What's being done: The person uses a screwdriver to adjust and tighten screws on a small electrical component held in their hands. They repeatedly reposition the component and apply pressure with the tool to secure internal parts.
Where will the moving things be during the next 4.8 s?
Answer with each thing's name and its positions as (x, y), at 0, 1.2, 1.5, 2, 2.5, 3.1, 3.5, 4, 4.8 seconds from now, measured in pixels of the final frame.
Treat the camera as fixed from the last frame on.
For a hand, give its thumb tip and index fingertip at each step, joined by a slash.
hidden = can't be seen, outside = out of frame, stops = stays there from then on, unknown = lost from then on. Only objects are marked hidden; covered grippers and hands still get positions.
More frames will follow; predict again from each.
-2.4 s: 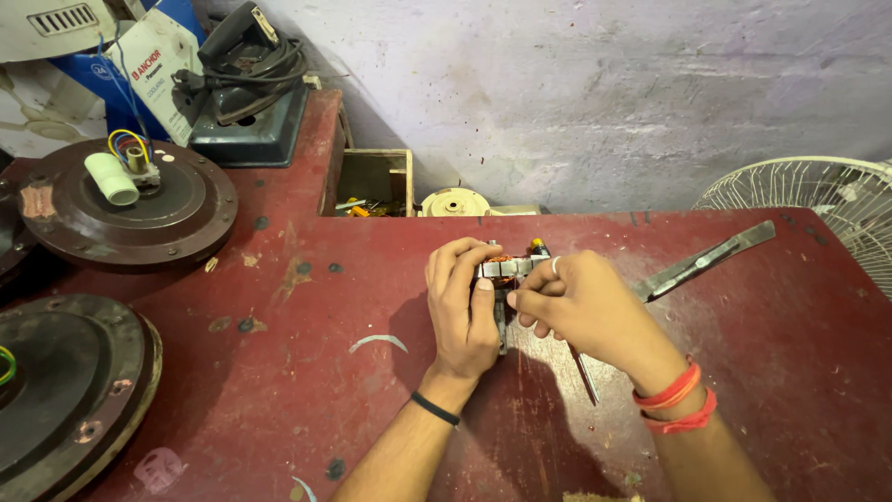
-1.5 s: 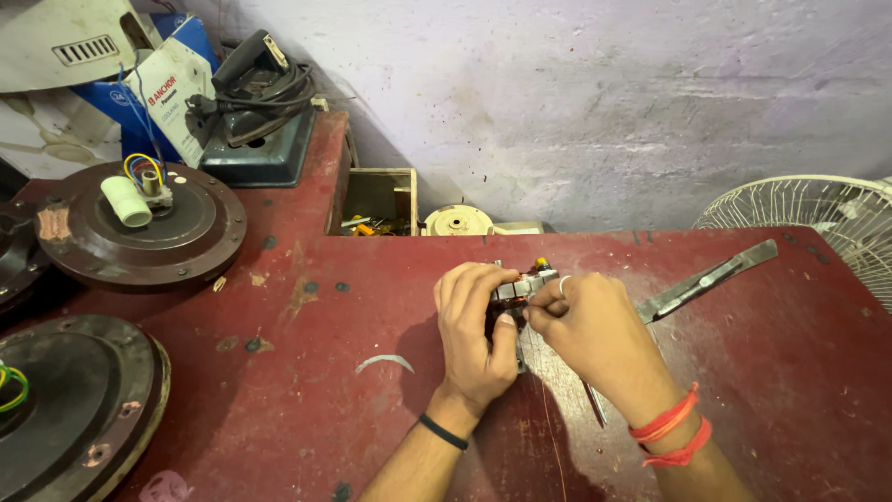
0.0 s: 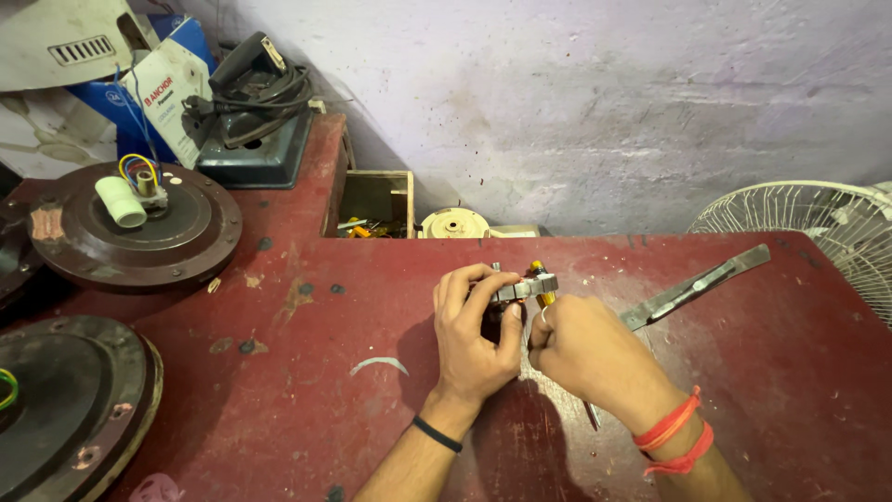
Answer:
yellow screwdriver with black band: (563, 339) (620, 245) (635, 182) (618, 186) (597, 182) (620, 200) (623, 210) stops
left hand: (515, 310)/(513, 277) (519, 301)/(507, 278) (525, 315)/(518, 285) (525, 312)/(516, 290) (529, 313)/(518, 292) (532, 315)/(524, 292) (543, 316)/(528, 288) stops
right hand: (545, 350)/(543, 352) (617, 278)/(620, 291) (593, 230)/(595, 222) (575, 234)/(574, 220) (544, 260)/(556, 228) (559, 255)/(566, 241) (566, 256)/(573, 244) (575, 250)/(580, 240) (566, 255)/(575, 245)

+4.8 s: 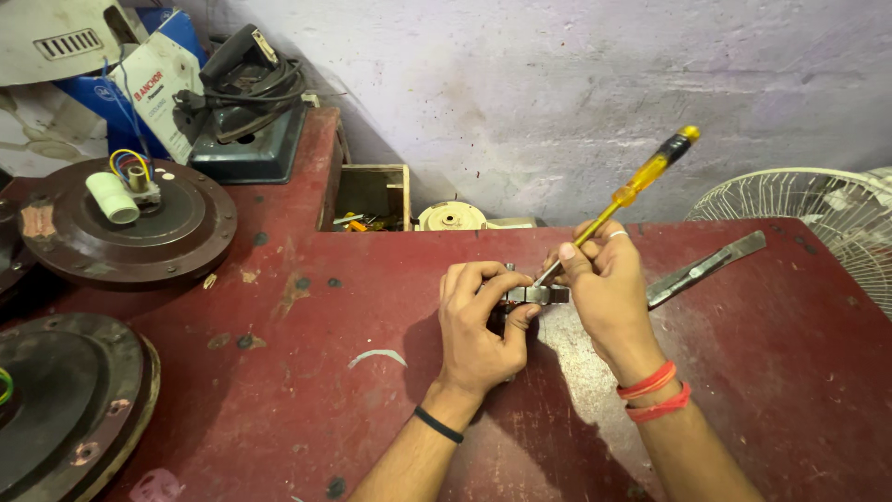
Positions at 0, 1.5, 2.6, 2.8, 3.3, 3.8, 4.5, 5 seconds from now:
yellow screwdriver with black band: (620, 201) (598, 189) (579, 192) (574, 190) (576, 190) (568, 175) (696, 162) (601, 458)
left hand: (540, 305)/(527, 283) (536, 304)/(526, 281) (523, 307)/(519, 284) (521, 308)/(520, 286) (524, 305)/(513, 283) (526, 304)/(513, 286) (530, 310)/(524, 278) (536, 312)/(530, 280)
right hand: (564, 245)/(573, 235) (553, 249)/(559, 237) (540, 256)/(544, 243) (537, 255)/(544, 244) (540, 253)/(541, 239) (535, 246)/(538, 233) (603, 217)/(619, 200) (541, 366)/(560, 374)

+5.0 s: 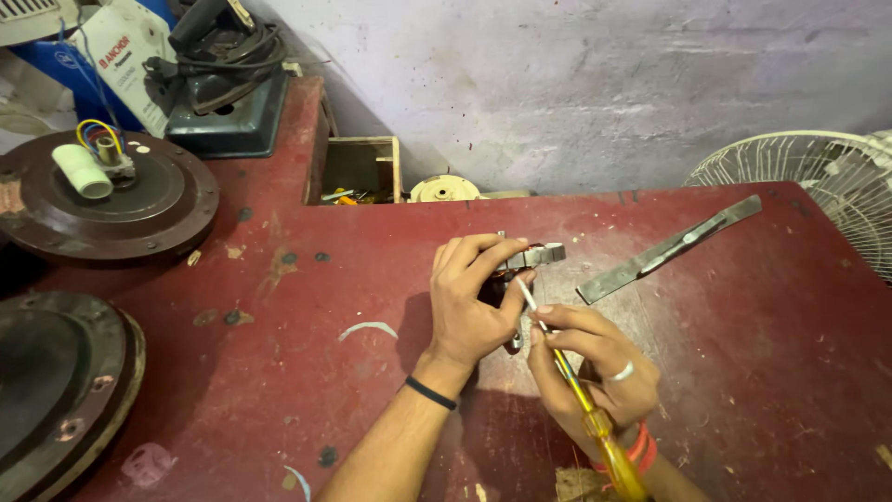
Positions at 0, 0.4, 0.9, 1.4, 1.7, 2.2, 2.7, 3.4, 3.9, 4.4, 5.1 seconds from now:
small metal fan stator with shaft and copper windings: (514, 264) (516, 262) (515, 265) (516, 267) (518, 267) (523, 252) (509, 276) (528, 251) (521, 247) (515, 245) (516, 240)
yellow screwdriver with black band: (594, 416) (597, 403) (580, 416) (581, 415) (588, 415) (636, 384) (585, 372) (632, 377) (614, 352) (603, 388) (603, 388)
left hand: (530, 276)/(523, 243) (528, 274)/(524, 246) (531, 275)/(524, 249) (532, 276)/(525, 250) (526, 279)/(524, 251) (536, 264)/(524, 228) (507, 301)/(510, 270) (521, 274)/(526, 234) (514, 268)/(511, 229) (522, 262)/(513, 235) (525, 270)/(517, 216)
right hand: (535, 328)/(553, 335) (537, 317)/(554, 324) (529, 328)/(547, 334) (529, 329)/(545, 336) (536, 323)/(551, 330) (605, 291)/(601, 279) (577, 291)/(585, 286) (611, 292)/(615, 268) (606, 406)/(638, 440) (563, 278)/(571, 263) (559, 344)/(549, 334)

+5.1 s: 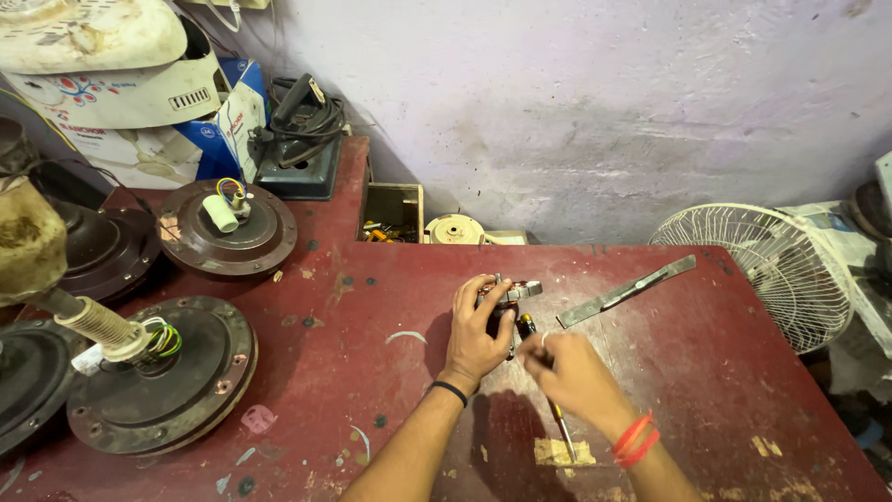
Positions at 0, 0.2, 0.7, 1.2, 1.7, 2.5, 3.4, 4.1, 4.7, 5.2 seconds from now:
left hand: (511, 314)/(507, 282) (506, 312)/(507, 281) (499, 317)/(502, 281) (503, 324)/(511, 285) (509, 312)/(503, 289) (513, 309)/(504, 286) (505, 312)/(499, 290) (498, 304)/(498, 283) (492, 328)/(479, 315) (474, 415)/(494, 426)
right hand: (528, 360)/(524, 354) (524, 320)/(522, 314) (514, 285)/(517, 280) (523, 278)/(528, 280) (521, 308)/(527, 301) (527, 336)/(528, 332) (513, 314)/(509, 287) (510, 312)/(515, 288) (503, 308)/(506, 287) (506, 310)/(512, 292)

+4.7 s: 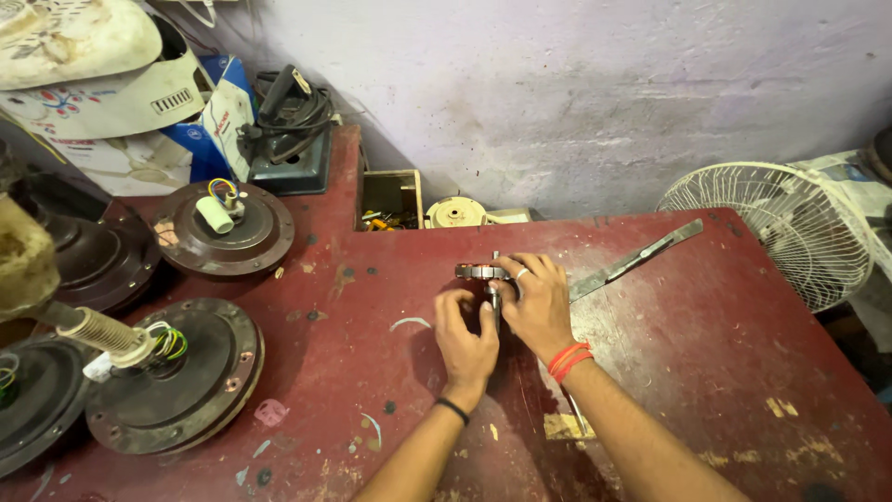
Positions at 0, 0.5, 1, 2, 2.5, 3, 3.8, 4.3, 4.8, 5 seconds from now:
left hand: (487, 304)/(473, 291) (475, 390)/(494, 399) outside (487, 286)/(498, 260) (488, 303)/(499, 293) (491, 294)/(494, 285) (498, 290)/(504, 278) (501, 291)/(499, 264) (498, 288)/(501, 260) (501, 281)/(504, 258)
right hand: (496, 282)/(497, 262) (499, 284)/(504, 265) (500, 286)/(504, 266) (509, 289)/(519, 289) (499, 315)/(492, 321) (856, 251)/(760, 220) (515, 281)/(503, 260) (510, 268)/(514, 263) (522, 264)/(525, 262) (530, 275)/(534, 275)

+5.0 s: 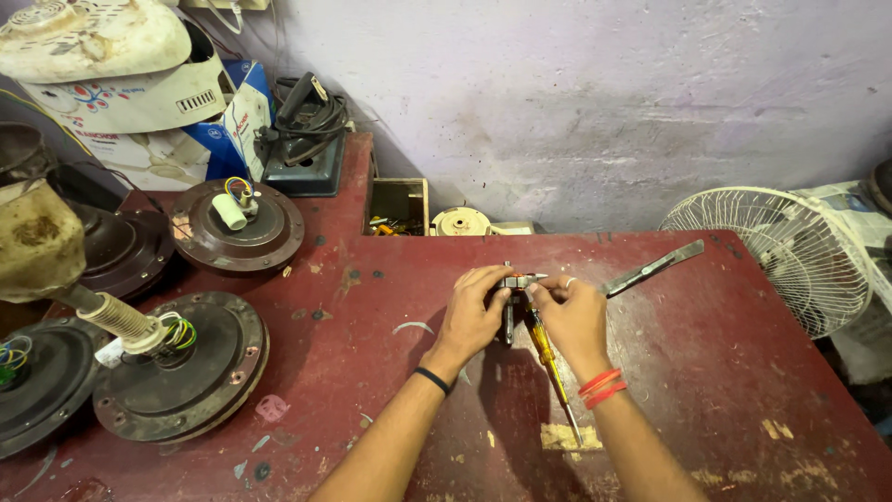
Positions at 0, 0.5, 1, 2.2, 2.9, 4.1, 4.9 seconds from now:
yellow screwdriver with black band: (553, 371) (553, 371) (553, 371) (553, 371) (552, 364) (588, 338) (584, 345)
right hand: (535, 285)/(539, 285) (523, 288)/(529, 290) (523, 296)/(525, 292) (510, 388)/(509, 392) (547, 363)/(558, 358) (553, 319)/(559, 316) (552, 321)/(561, 324)

